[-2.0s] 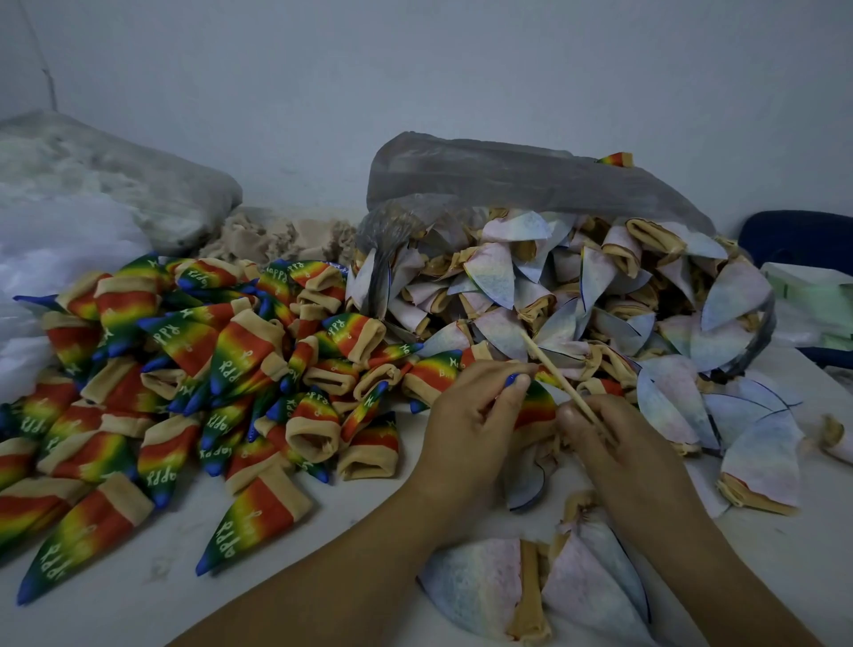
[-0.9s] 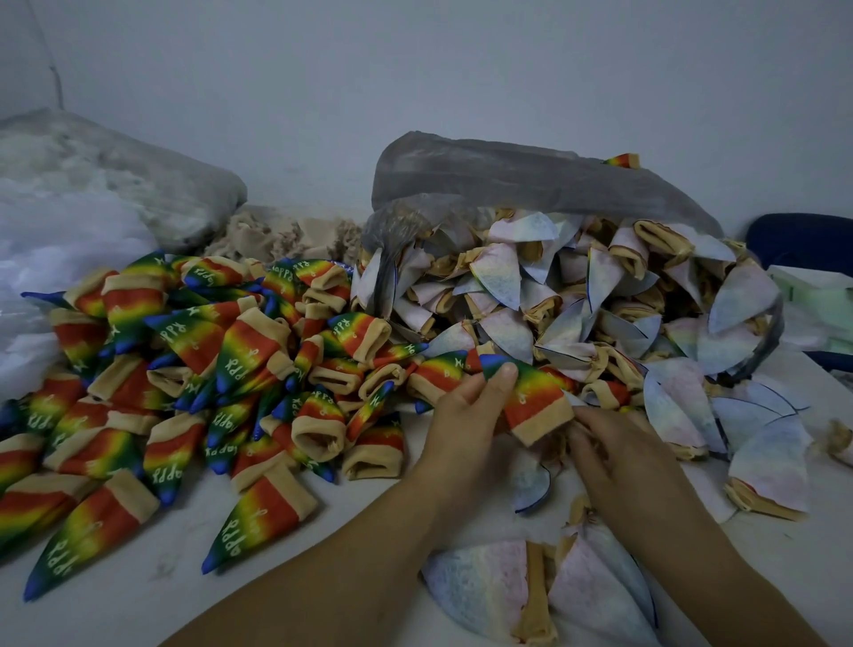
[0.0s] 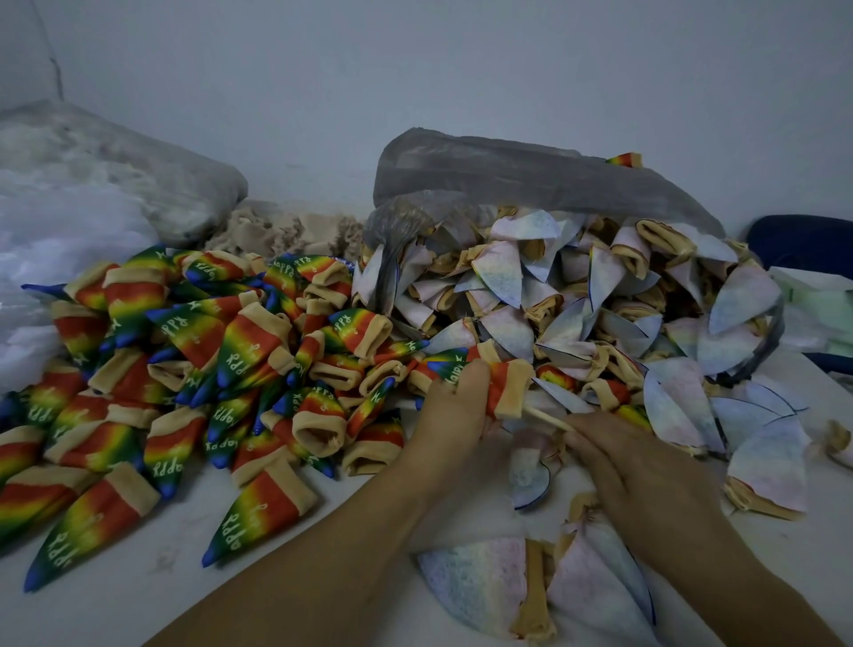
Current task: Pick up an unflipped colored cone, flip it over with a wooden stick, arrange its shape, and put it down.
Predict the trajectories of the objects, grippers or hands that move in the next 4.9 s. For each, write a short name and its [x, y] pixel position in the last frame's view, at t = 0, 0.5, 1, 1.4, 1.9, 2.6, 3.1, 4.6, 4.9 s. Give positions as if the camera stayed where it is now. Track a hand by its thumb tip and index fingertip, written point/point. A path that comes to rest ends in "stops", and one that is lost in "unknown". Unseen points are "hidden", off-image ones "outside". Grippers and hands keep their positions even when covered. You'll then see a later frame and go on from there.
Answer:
wooden stick: [549, 419] [553, 420] [576, 417] [551, 433] [562, 424] [547, 366] [596, 341] [661, 333] [663, 330]
rainbow fabric cone: [490, 384] [495, 380] [512, 406] [496, 408] [506, 404] [536, 418] [555, 411] [587, 432] [593, 428]
left hand: [482, 361]/[496, 414] [494, 357]/[487, 377] [479, 350]/[484, 368] [471, 347]/[493, 375] [498, 356]/[518, 392] [550, 388]/[565, 391] [556, 384]/[570, 395] [564, 416]/[550, 441] [572, 419]/[553, 450]
right hand: [576, 429]/[564, 432] [570, 431]/[559, 437] [591, 424]/[579, 427] [558, 442]/[536, 446] [575, 433]/[556, 425] [563, 422]/[548, 423] [589, 407]/[568, 419] [615, 398]/[586, 391] [615, 388]/[594, 389]

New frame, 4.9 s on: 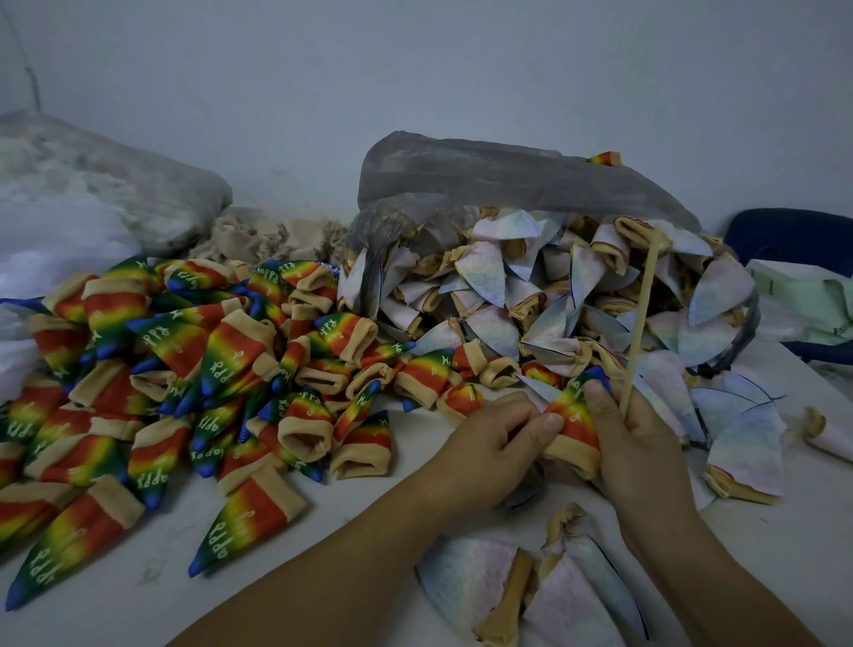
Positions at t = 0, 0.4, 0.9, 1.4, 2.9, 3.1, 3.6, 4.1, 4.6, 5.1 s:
wooden stick: [640, 324] [656, 322] [577, 355] [572, 362] [572, 365] [574, 365] [580, 357] [625, 328] [602, 331] [571, 331]
rainbow fabric cone: [576, 423] [394, 302] [311, 327] stops
rainbow fabric cone: [538, 390] [538, 390] [538, 390] [538, 390] [538, 390] [538, 390] [538, 390] [551, 397] [549, 396] [552, 404]
left hand: [555, 415]/[537, 446] [378, 332]/[434, 329] [544, 431]/[547, 408] [483, 391]/[493, 373] [510, 411]/[512, 390] [495, 399]/[498, 402] [512, 394]/[511, 394] [507, 396]/[517, 386] [542, 396]/[530, 358] [536, 391]/[548, 389]
right hand: [595, 383]/[575, 384] [633, 380]/[586, 388] [577, 405]/[582, 441] [577, 408]/[587, 446] [580, 412]/[592, 450] [582, 414]/[594, 450] [586, 409]/[591, 446] [597, 381]/[573, 415] [569, 396]/[551, 403] [576, 394]/[570, 419]

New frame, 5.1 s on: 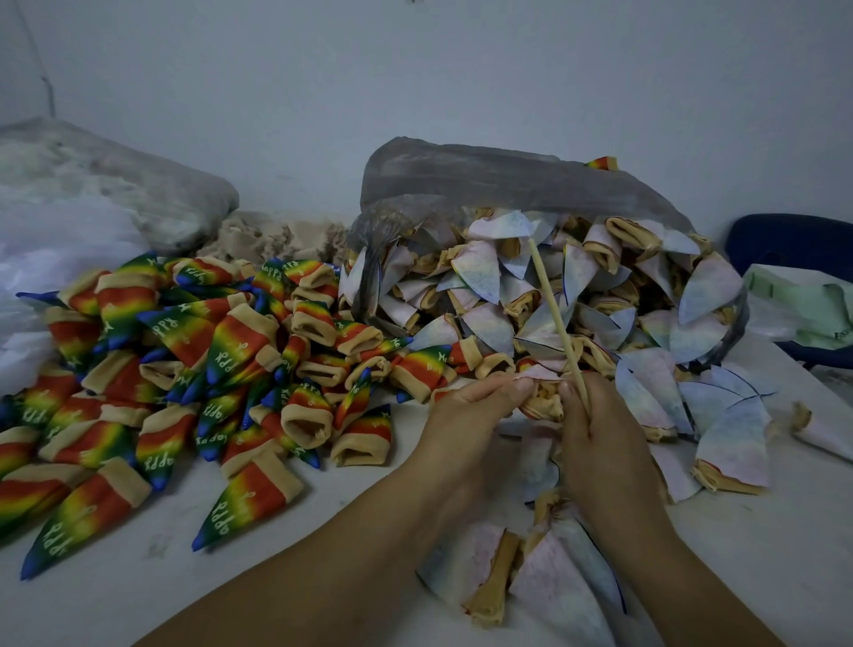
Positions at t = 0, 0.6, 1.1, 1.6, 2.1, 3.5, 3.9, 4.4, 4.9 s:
wooden stick: [558, 323] [599, 317] [539, 328] [566, 321] [607, 322] [488, 408] stops
rainbow fabric cone: [540, 392] [537, 391] [520, 391] [524, 383] [529, 390] [411, 376] [436, 382] [446, 395] [442, 386]
left hand: [525, 381]/[537, 379] [521, 382]/[537, 380] [500, 373]/[531, 381] [506, 366]/[530, 366] [503, 374]/[519, 385] [395, 326]/[427, 334] [441, 341]/[444, 368] [449, 350]/[446, 390] [440, 344]/[459, 375]
right hand: [563, 383]/[557, 407] [562, 378]/[545, 384] [535, 388]/[530, 376] [545, 386]/[531, 381] [556, 389]/[539, 394] [543, 426]/[549, 453] [521, 427]/[535, 448] [503, 429]/[520, 448] [504, 427]/[534, 470]

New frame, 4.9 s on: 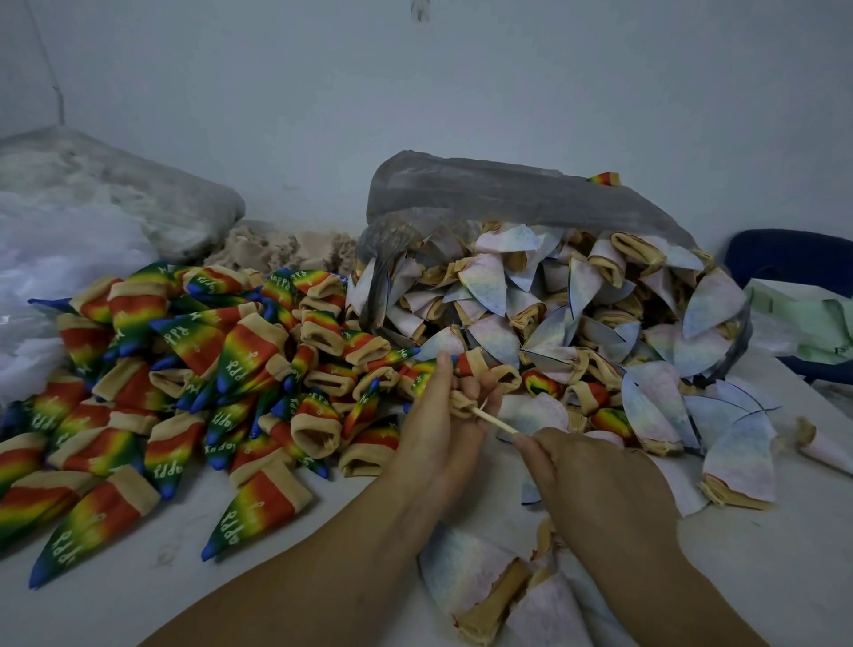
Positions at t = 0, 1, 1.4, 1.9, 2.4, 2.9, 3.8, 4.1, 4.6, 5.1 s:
wooden stick: [496, 422] [517, 413] [496, 429] [493, 428] [530, 411] [526, 421] [517, 416] [512, 411] [509, 419] [519, 431]
rainbow fabric cone: [450, 398] [454, 388] [451, 407] [447, 391] [462, 380] [466, 398] [448, 387] [437, 381] [446, 377] [450, 398]
left hand: [449, 355]/[468, 387] [429, 354]/[479, 362] [462, 365]/[476, 389] [464, 365]/[498, 407] [444, 365]/[476, 364] [471, 362]/[498, 382] [480, 360]/[499, 386] [466, 360]/[485, 381] [475, 373]/[485, 403] [468, 370]/[502, 420]
right hand: [512, 440]/[542, 483] [542, 425]/[565, 456] [544, 447]/[550, 457] [512, 437]/[512, 453] [553, 429]/[558, 439] [547, 439]/[547, 442] [546, 430]/[535, 421] [549, 434]/[538, 422] [528, 437]/[515, 441] [547, 442]/[536, 448]

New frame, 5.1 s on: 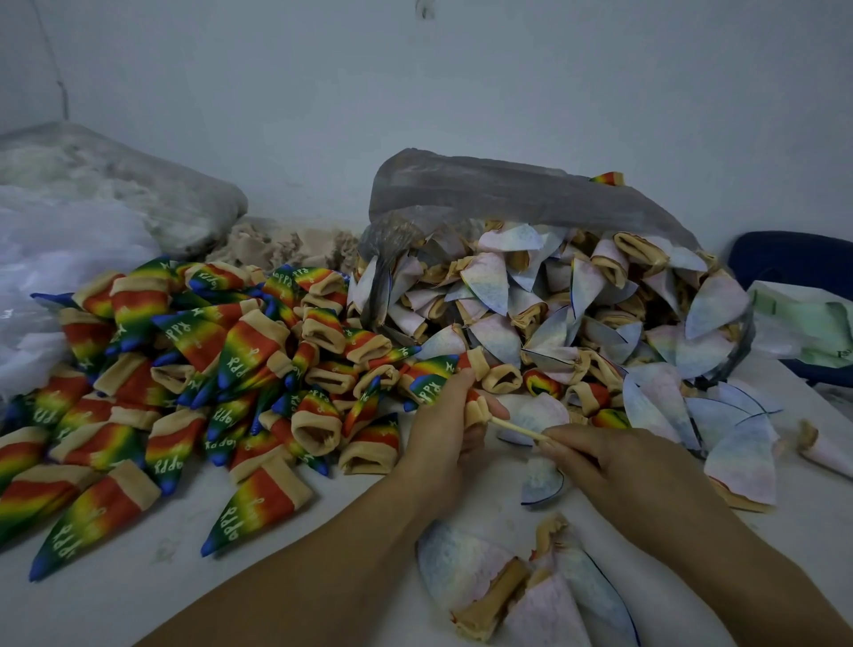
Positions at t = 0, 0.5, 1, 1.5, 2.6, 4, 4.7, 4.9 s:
wooden stick: [520, 431] [508, 428] [549, 427] [546, 425] [537, 426] [535, 411] [531, 403] [543, 399]
rainbow fabric cone: [450, 396] [452, 383] [465, 400] [479, 391] [477, 397] [450, 376] [442, 367] [456, 375]
left hand: [469, 369]/[503, 420] [469, 366]/[502, 416] [483, 357]/[507, 426] [465, 357]/[499, 420] [474, 365]/[490, 384] [454, 351]/[480, 387] [473, 361]/[472, 385] [487, 371]/[490, 391]
right hand: [548, 442]/[536, 448] [521, 436]/[511, 451] [557, 443]/[562, 450] [549, 435]/[557, 459] [562, 438]/[549, 444] [565, 435]/[572, 460] [572, 431]/[584, 462] [578, 424]/[589, 451]

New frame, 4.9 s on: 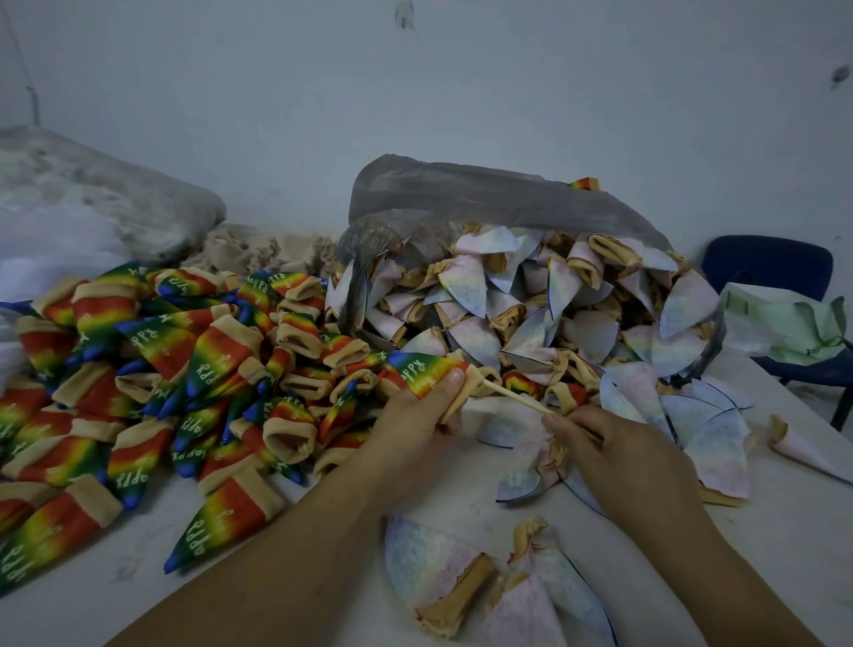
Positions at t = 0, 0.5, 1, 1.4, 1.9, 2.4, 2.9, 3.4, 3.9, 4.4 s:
wooden stick: [520, 399] [521, 399] [519, 403] [515, 407] [506, 406] [498, 412] [499, 396] [497, 413] [519, 397] [512, 411]
rainbow fabric cone: [433, 378] [440, 378] [450, 377] [451, 374] [450, 359] [453, 360] [425, 351] [439, 371] [466, 359] [452, 379]
left hand: [464, 372]/[467, 393] [467, 372]/[486, 401] [480, 380]/[488, 410] [478, 376]/[483, 400] [473, 362]/[495, 405] [480, 367]/[477, 444] [443, 357]/[486, 385] [474, 375]/[489, 453] [452, 359]/[474, 395] [458, 368]/[465, 402]
right hand: [553, 422]/[565, 449] [550, 420]/[549, 438] [537, 418]/[532, 427] [528, 418]/[523, 433] [515, 418]/[499, 433] [508, 424]/[487, 441] [530, 415]/[530, 433] [508, 421]/[488, 418] [536, 414]/[520, 406] [530, 427]/[521, 425]

